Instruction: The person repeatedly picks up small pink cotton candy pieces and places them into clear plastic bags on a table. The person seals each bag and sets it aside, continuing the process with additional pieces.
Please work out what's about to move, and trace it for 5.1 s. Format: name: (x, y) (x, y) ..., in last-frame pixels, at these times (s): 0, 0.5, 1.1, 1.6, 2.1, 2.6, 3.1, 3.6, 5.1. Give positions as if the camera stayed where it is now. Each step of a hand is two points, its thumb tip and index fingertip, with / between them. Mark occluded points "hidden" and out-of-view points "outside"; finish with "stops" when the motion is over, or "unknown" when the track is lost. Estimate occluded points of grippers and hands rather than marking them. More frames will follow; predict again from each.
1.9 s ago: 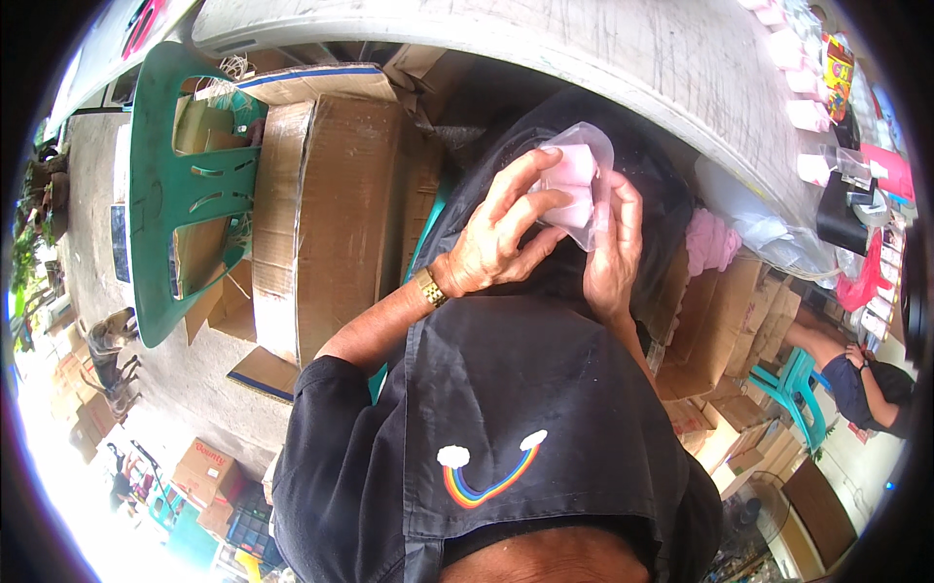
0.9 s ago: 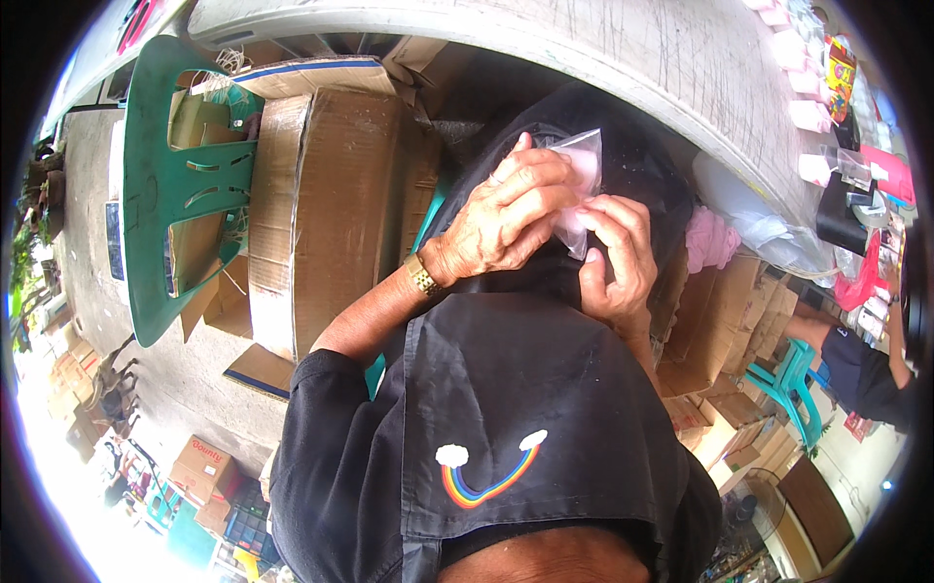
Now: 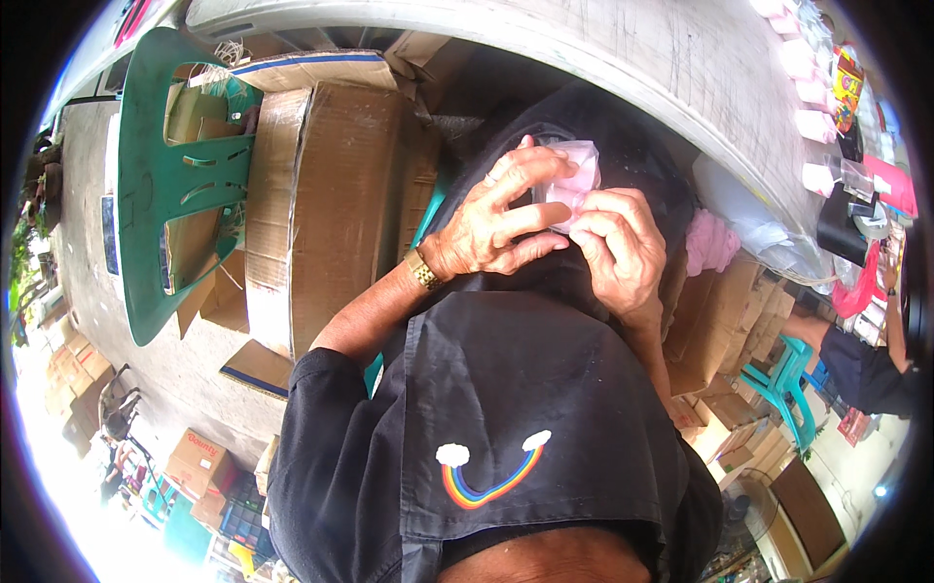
clear plastic bag of pink pieces: (569, 181) (564, 178) (567, 175) (568, 183) (576, 186) (583, 199) (585, 197) (586, 205) (561, 182)
left hand: (562, 253)/(562, 214) (563, 220)/(552, 185) (558, 220)/(552, 180) (564, 224)/(555, 182) (570, 225)/(559, 187) (574, 232)/(579, 171) (578, 231)/(588, 162) (582, 234)/(597, 155) (565, 203)/(568, 141)
right hand: (576, 225)/(581, 222) (570, 226)/(577, 221) (572, 217)/(581, 215) (569, 215)/(593, 189) (579, 198)/(601, 168) (597, 180)/(596, 146) (612, 173)/(595, 151) (597, 170)/(593, 157) (566, 212)/(591, 154)

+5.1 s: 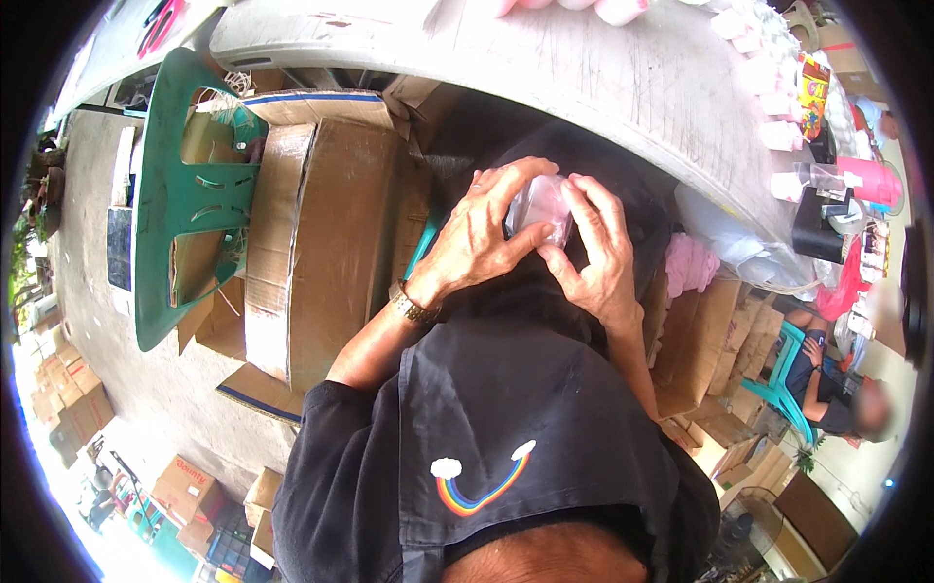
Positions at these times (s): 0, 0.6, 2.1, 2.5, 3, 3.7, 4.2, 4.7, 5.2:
clear plastic bag of pink pieces: (540, 211) (547, 212) (538, 205) (552, 204) (545, 196) (542, 196) (545, 197) (555, 215) (558, 216)
left hand: (545, 231)/(546, 173) (535, 236)/(544, 177) (532, 221)/(537, 174) (549, 218)/(557, 172) (543, 206)/(545, 159) (541, 204)/(539, 155) (548, 212)/(542, 159) (559, 254)/(555, 200) (575, 256)/(561, 202)
right hand: (545, 239)/(566, 184) (541, 235)/(565, 185) (831, 227)/(833, 223) (850, 253)/(855, 250) (796, 280)/(804, 259) (775, 274)/(793, 259) (762, 289)/(771, 271) (627, 245)/(597, 211) (610, 247)/(584, 220)

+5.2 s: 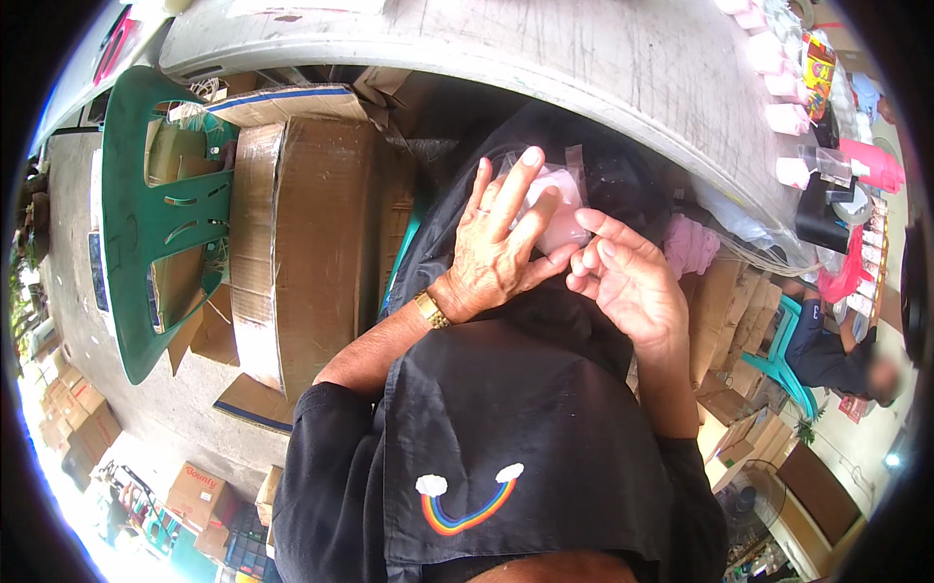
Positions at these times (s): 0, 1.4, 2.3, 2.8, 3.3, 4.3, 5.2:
clear plastic bag of pink pieces: (552, 208) (545, 199) (537, 187) (536, 187) (539, 190) (542, 189) (533, 171)
left hand: (571, 250)/(554, 194) (566, 244)/(542, 189) (570, 239)/(540, 183) (566, 239)/(539, 183) (566, 239)/(540, 183) (570, 238)/(542, 185) (568, 215)/(523, 156)
right hand: (608, 242)/(580, 212) (614, 227)/(576, 203) (602, 213)/(560, 183) (600, 231)/(560, 203) (600, 236)/(562, 208) (605, 234)/(568, 205) (597, 192)/(555, 173)

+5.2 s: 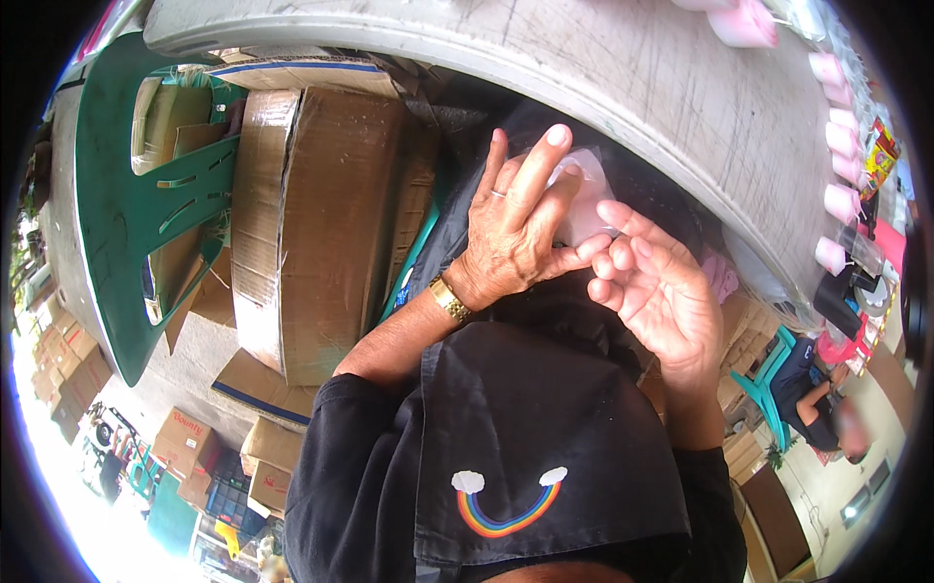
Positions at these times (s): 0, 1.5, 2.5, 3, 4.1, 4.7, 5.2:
clear plastic bag of pink pieces: (581, 198) (569, 198) (543, 178) (540, 180) (546, 195) (779, 168) (761, 130)
left hand: (606, 250)/(571, 177) (586, 231)/(563, 168) (547, 199)/(523, 148) (565, 218)/(527, 136) (554, 236)/(553, 149) (760, 143)/(778, 98) (710, 158)/(708, 108)
right hand: (645, 243)/(605, 207) (612, 268)/(624, 230) (555, 216)/(572, 199) (550, 208)/(568, 197) (553, 242)/(580, 198) (727, 212)/(790, 197) (727, 185)/(749, 190)

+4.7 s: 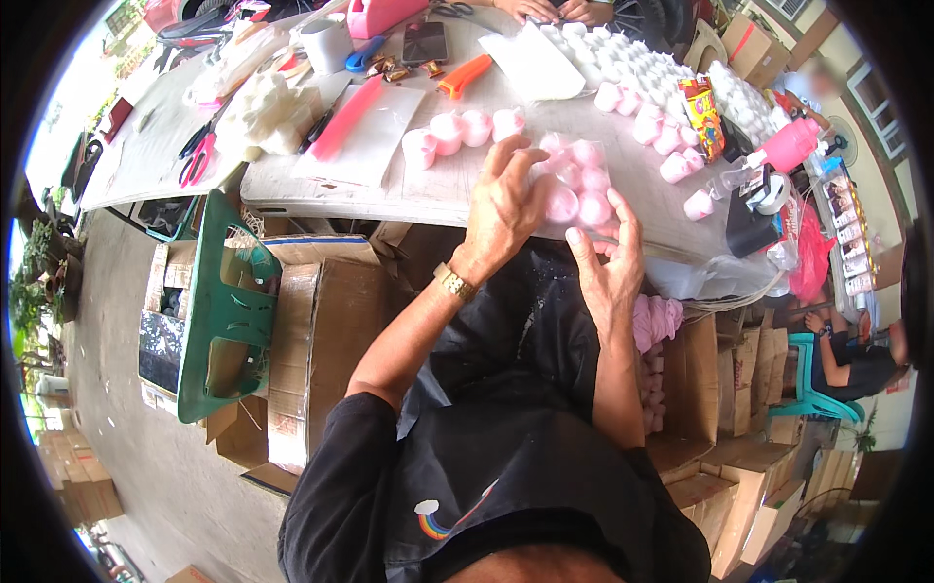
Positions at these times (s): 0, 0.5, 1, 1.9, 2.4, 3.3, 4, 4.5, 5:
clear plastic bag of pink pieces: (572, 182) (562, 175) (562, 175) (560, 181) (550, 192) (548, 204) (546, 216) (510, 265) (487, 290)
left hand: (551, 180)/(542, 149) (540, 211)/(521, 186) (525, 209)/(522, 195) (512, 202)/(512, 192) (502, 231)/(504, 221) (526, 275)/(489, 227) (540, 262)/(489, 219) (473, 253)/(480, 241) (458, 273)/(457, 261)
right hand: (568, 232)/(610, 194) (573, 223)/(589, 215) (585, 226)/(591, 223) (585, 235)/(596, 228) (585, 251)/(586, 247) (573, 263)/(579, 258) (553, 278)/(559, 271) (583, 285)/(577, 279) (526, 303)/(530, 291)

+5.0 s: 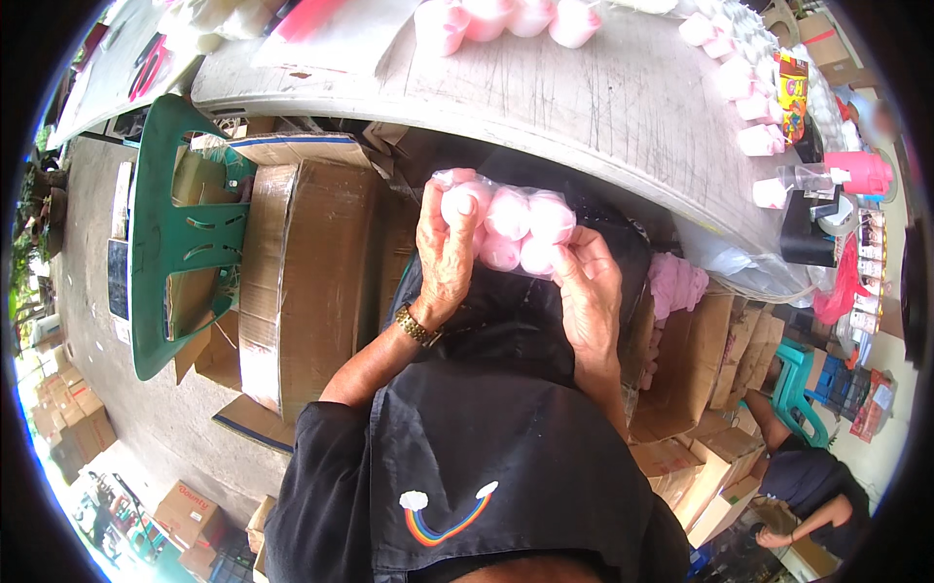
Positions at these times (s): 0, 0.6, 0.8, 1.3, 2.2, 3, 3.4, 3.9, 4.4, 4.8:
clear plastic bag of pink pieces: (505, 223) (495, 236) (496, 239) (496, 243) (457, 232) (434, 216) (403, 203) (402, 215) (412, 231) (402, 218)
left hand: (472, 197)/(471, 178) (483, 206)/(467, 201) (486, 212)/(471, 201) (488, 213)/(471, 204) (422, 191)/(436, 194) (398, 197)/(414, 190) (374, 185)/(399, 186) (367, 192)/(399, 189) (379, 189)/(410, 190) (366, 191)/(401, 186)
right hand: (552, 249)/(556, 230) (539, 240)/(528, 243) (548, 234)/(525, 233) (535, 249)/(520, 251) (479, 279)/(487, 302) (618, 265)/(612, 249) (727, 308)/(727, 299) (732, 264)/(730, 259) (751, 297)/(767, 281) (593, 270)/(629, 217)

